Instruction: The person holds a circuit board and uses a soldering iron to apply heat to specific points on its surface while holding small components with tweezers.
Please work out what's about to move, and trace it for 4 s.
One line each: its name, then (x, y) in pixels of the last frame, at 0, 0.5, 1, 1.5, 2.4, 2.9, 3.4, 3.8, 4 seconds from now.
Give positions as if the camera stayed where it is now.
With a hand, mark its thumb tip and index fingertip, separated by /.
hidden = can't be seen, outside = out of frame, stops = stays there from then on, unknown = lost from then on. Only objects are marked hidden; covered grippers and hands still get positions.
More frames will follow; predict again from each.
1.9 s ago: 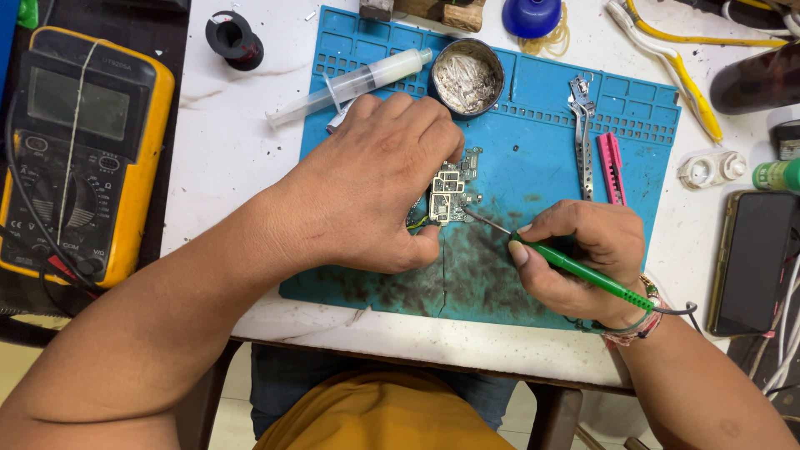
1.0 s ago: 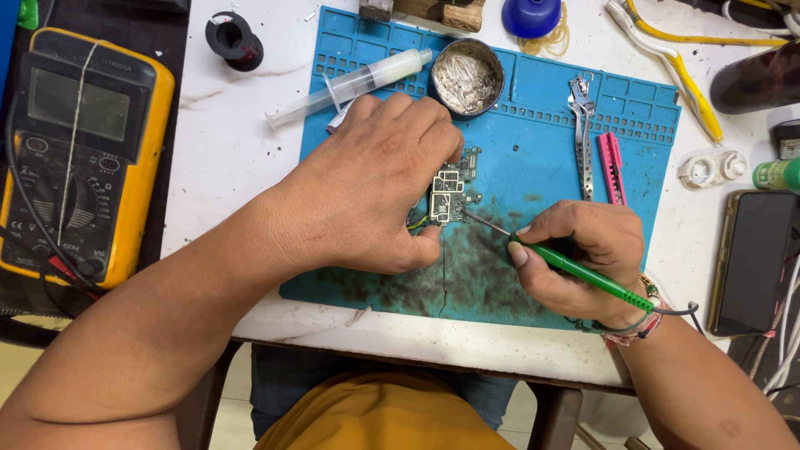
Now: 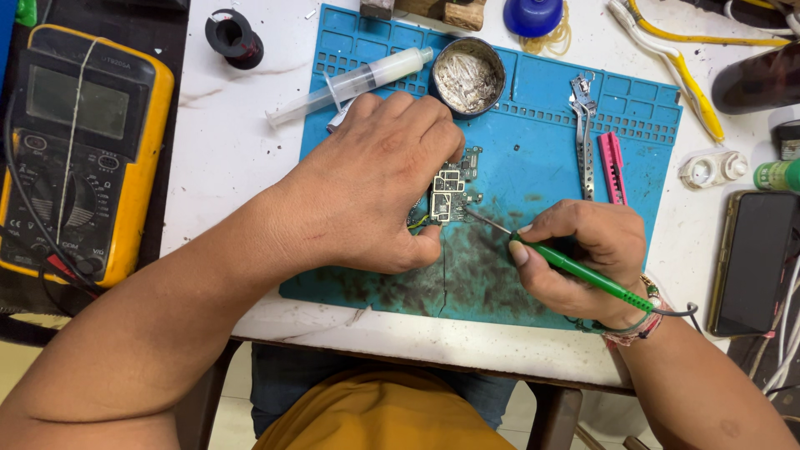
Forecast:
green soldering iron: (565, 262) (577, 266) (607, 286) (614, 270) (556, 271) stops
small green circuit board: (446, 190) (447, 191) (472, 206) (463, 200) (464, 207) stops
left hand: (426, 238)/(445, 152) (428, 236)/(447, 154) (432, 208)/(500, 182) (436, 236)/(454, 184) (420, 240)/(443, 188) stops
right hand: (519, 241)/(533, 236) (535, 243)/(548, 238) (564, 264)/(571, 260) (567, 245)/(581, 240) (508, 257)/(518, 245) stops

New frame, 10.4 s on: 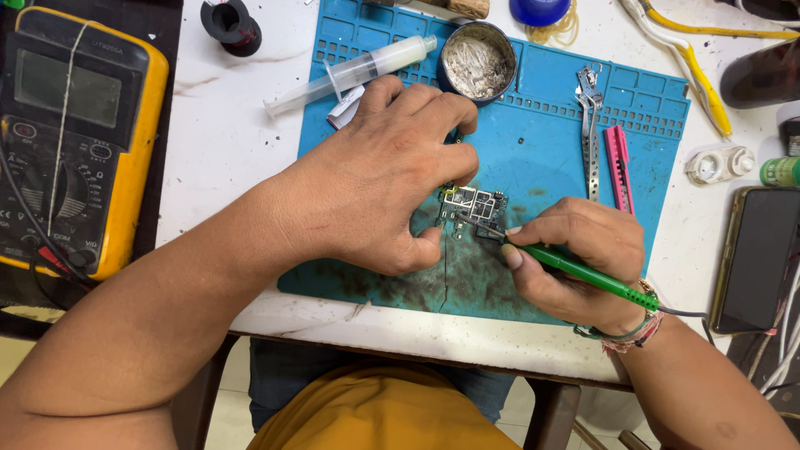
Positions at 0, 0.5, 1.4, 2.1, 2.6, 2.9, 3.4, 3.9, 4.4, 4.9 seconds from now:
green soldering iron: (566, 264) (565, 264) (562, 267) (553, 225) (576, 215) (593, 218) (614, 240) (596, 252) (588, 266) (587, 268)
small green circuit board: (469, 202) (469, 203) (468, 203) (471, 209) (479, 198) (477, 196) (462, 176) (462, 177) (458, 184) (455, 188)
left hand: (424, 236)/(447, 183) (424, 236)/(446, 184) (424, 236)/(448, 184) (425, 246)/(441, 190) (435, 209)/(465, 168) (434, 225)/(434, 186) (455, 224)/(473, 140) (441, 220)/(465, 139) (439, 229)/(462, 146) (438, 234)/(460, 140)
right hand: (511, 245)/(519, 234) (511, 247)/(517, 233) (509, 250)/(516, 239) (481, 256)/(527, 177) (529, 208)/(552, 163) (547, 207)/(571, 160) (574, 212)/(591, 200) (552, 232)/(564, 221) (540, 245)/(555, 240) (539, 247)/(553, 244)

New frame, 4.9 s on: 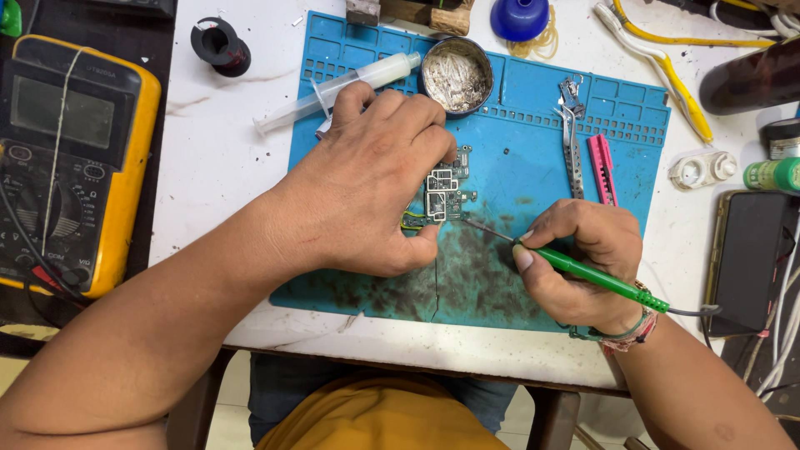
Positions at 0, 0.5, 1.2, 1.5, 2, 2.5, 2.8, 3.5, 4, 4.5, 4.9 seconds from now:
left hand: (426, 237)/(443, 146) (419, 241)/(440, 151) (422, 241)/(442, 156) (421, 240)/(442, 157) (420, 240)/(442, 157) (421, 240)/(443, 156) (421, 239)/(443, 156) (422, 241)/(443, 158) (430, 243)/(443, 158) (430, 242)/(453, 169) (432, 244)/(420, 238)

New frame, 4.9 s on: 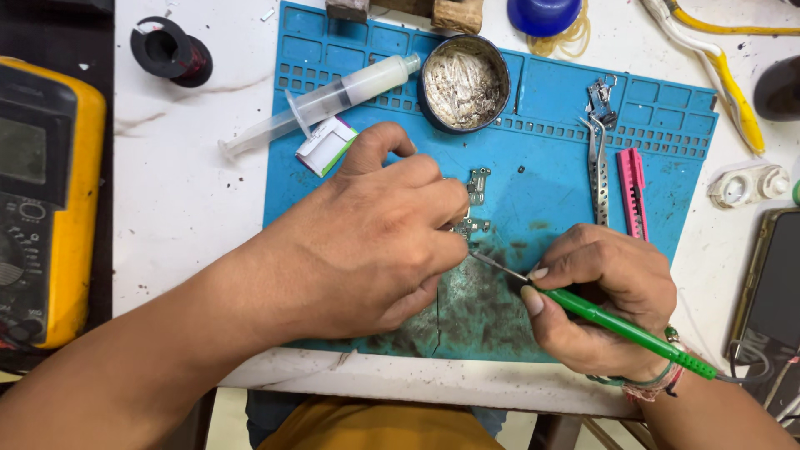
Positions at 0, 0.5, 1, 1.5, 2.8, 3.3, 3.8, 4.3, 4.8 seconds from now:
green soldering iron: (600, 318) (593, 316) (592, 315) (591, 314) (594, 312) (596, 310) (597, 307) (591, 304) (614, 297)
left hand: (434, 281)/(420, 275) (436, 284)/(412, 280) (437, 283)/(413, 278) (436, 286)/(415, 277) (438, 279)/(414, 274) (437, 278)/(413, 274) (434, 282)/(411, 273) (432, 280)/(407, 272) (429, 271)/(439, 229)
right hand: (533, 287)/(550, 280) (526, 288)/(544, 278) (524, 287)/(544, 278) (524, 288)/(542, 279) (527, 283)/(544, 275) (528, 281)/(546, 273) (530, 279)/(549, 273) (529, 275)/(545, 272) (550, 268)/(564, 261)

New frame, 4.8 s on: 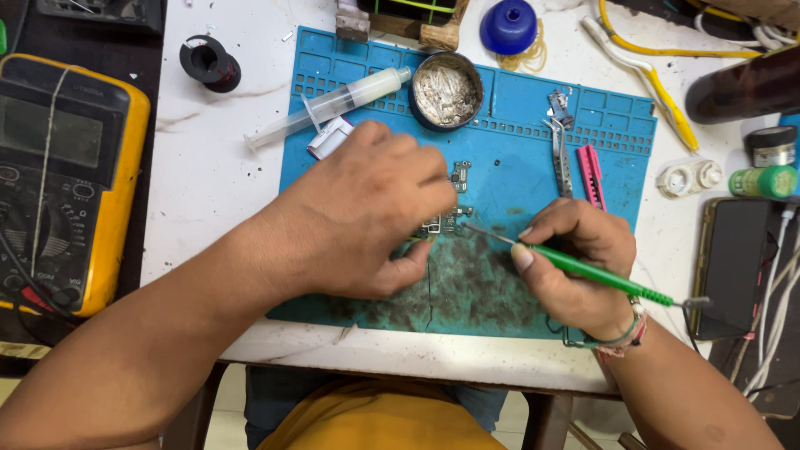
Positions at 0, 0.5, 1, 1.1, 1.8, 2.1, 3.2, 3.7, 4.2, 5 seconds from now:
green soldering iron: (576, 267) (604, 252) (600, 249) (607, 252) (574, 279) (576, 272) (577, 290) (579, 295) (577, 292) (576, 309)
small green circuit board: (441, 210) (448, 235) (435, 226) (440, 227) (438, 238) stops
left hand: (419, 249)/(427, 210) (423, 277)/(441, 189) (423, 270)/(432, 180) (418, 272)/(431, 189) (422, 265)/(430, 200) (423, 273)/(430, 201) stops
right hand: (522, 248)/(533, 241) (557, 234)/(565, 228) (576, 185)/(556, 221) (607, 184)/(556, 222) (517, 251)/(522, 256) (524, 253)/(530, 254) (524, 274)/(544, 279) (524, 275)/(544, 281) (521, 271)/(542, 277) (508, 276)/(532, 282)

